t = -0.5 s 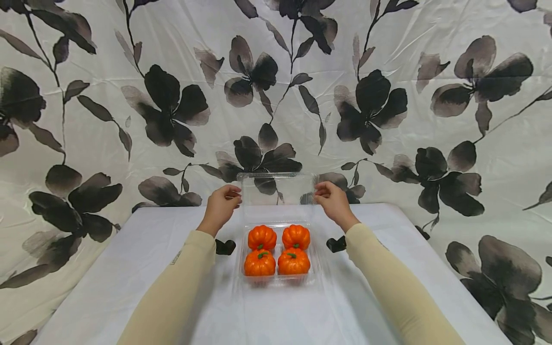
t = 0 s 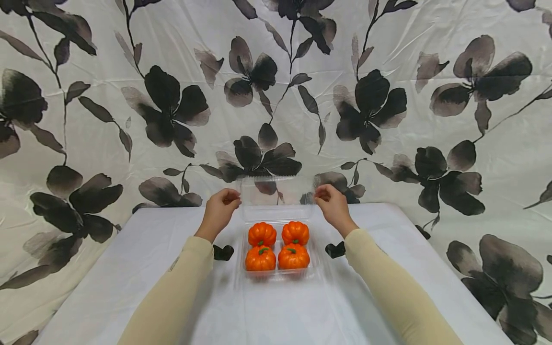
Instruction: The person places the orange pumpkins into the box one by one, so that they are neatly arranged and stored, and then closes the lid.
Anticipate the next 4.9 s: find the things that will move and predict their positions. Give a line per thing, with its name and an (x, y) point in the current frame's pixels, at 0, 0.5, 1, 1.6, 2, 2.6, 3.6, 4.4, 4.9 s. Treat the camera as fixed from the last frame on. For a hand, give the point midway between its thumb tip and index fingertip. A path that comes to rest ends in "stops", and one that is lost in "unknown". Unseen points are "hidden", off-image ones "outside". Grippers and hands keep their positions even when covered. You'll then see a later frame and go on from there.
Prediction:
clear plastic hinged box lid: (278, 197) (276, 199) (277, 205) (277, 218) (277, 225) (278, 235) (278, 240) stops
left hand: (233, 197) (232, 201) (230, 211) (229, 223) (231, 230) (230, 239) (232, 250) stops
right hand: (307, 195) (307, 200) (308, 210) (310, 221) (310, 229) (312, 236) (311, 245) (309, 248) (307, 248)

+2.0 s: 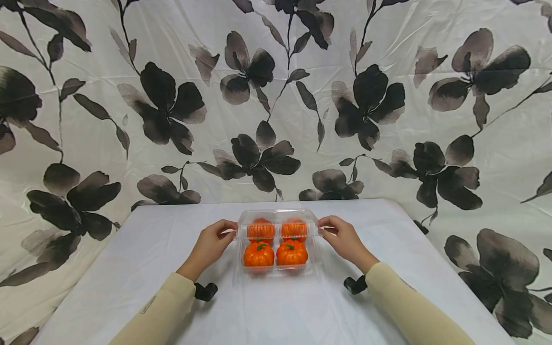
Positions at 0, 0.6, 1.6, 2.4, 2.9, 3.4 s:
clear plastic hinged box lid: (277, 223) (278, 233) (278, 238) stops
left hand: (230, 229) (229, 237) (232, 249) stops
right hand: (310, 227) (311, 234) (311, 242) stops

